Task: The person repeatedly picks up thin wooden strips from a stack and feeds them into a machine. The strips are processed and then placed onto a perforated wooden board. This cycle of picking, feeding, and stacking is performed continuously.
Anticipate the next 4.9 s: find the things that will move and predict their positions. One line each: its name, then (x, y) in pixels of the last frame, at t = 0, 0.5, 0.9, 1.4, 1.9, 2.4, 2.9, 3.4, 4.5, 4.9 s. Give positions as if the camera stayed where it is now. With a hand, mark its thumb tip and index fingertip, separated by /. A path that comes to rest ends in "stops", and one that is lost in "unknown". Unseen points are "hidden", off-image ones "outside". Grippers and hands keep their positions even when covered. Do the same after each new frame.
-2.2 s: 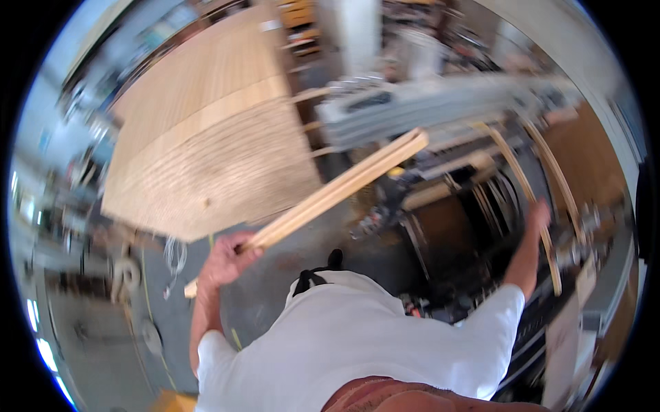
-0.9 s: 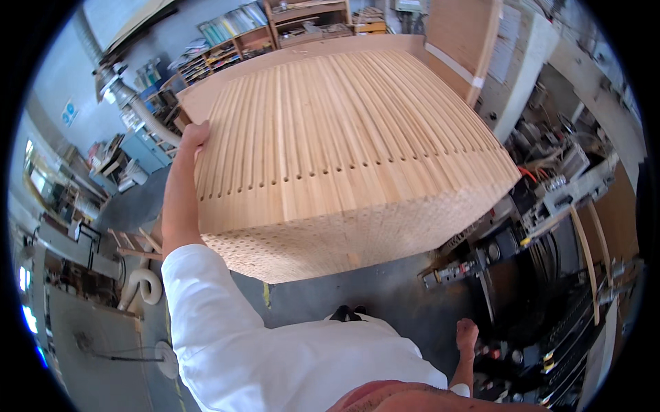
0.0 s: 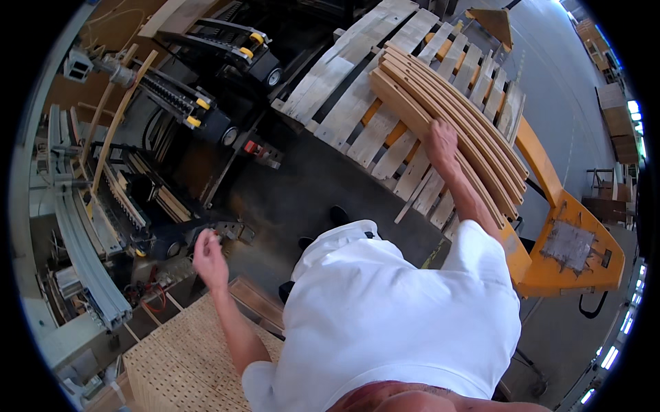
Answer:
curved wooden strip: (117, 118) (117, 118) (116, 125) (146, 171) (165, 215) (175, 246) (154, 287) outside outside hidden
curved wooden strip: (441, 144) (431, 128) (313, 92) (165, 95) (121, 122) (119, 123) (120, 123) (107, 139) stops
left hand: (210, 241)/(205, 233) (177, 170)/(174, 169) (126, 132)/(114, 129) (159, 158)/(154, 152) (184, 235)/(174, 233) (196, 254)/(190, 258) (195, 313)/(190, 315) outside outside outside
right hand: (426, 134)/(428, 124) (441, 135)/(438, 123) (319, 102)/(306, 87) (164, 95)/(154, 97) (123, 126)/(120, 126) (120, 128)/(118, 127) (120, 128)/(118, 126) (116, 207)/(116, 205) (276, 225)/(279, 221) (279, 192)/(273, 184)

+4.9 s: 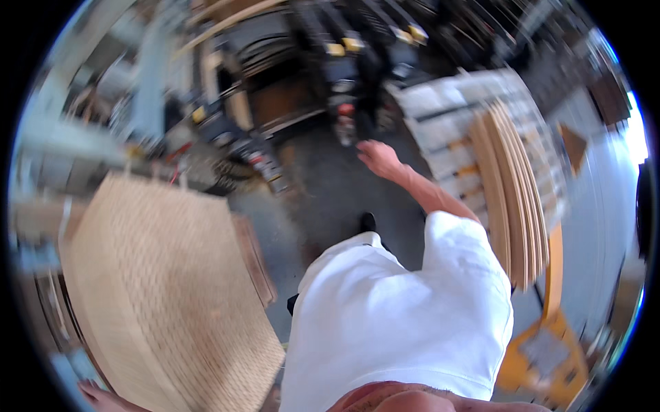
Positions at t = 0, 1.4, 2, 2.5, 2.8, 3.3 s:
curved wooden strip: (227, 23) (227, 23) (264, 71) (268, 121) (249, 141) (235, 162)
curved wooden strip: hidden (421, 82) (286, 16) (255, 16) stops
left hand: (89, 390)/(86, 389) (254, 23)/(246, 11) (280, 93)/(279, 83) (269, 149)/(263, 141) (261, 158)/(253, 153) (248, 206)/(235, 208)
right hand: (358, 157)/(357, 148) (425, 87)/(426, 75) (284, 19)/(276, 16) (251, 20)/(252, 17) stops

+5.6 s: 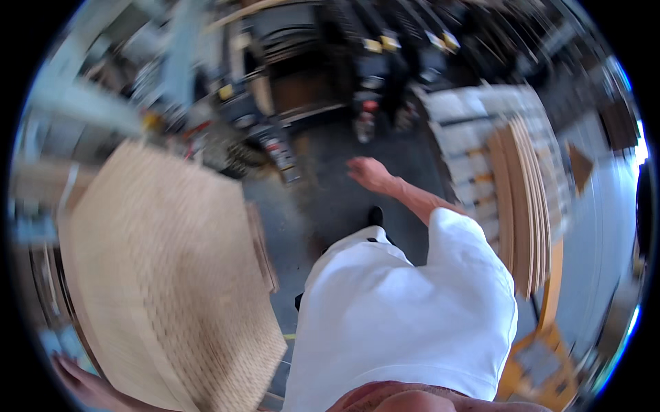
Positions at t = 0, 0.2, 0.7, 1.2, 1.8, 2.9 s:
curved wooden strip: (247, 10) (247, 10) (247, 10) outside (294, 18) (255, 96)
curved wooden strip: hidden hidden (502, 219) (473, 106) (334, 4) (296, 0)
right hand: (352, 175)/(350, 166) (432, 155)/(435, 143) (503, 217)/(506, 217) (476, 118)/(478, 105) (328, 6)/(321, 2) (286, 4)/(286, 1)

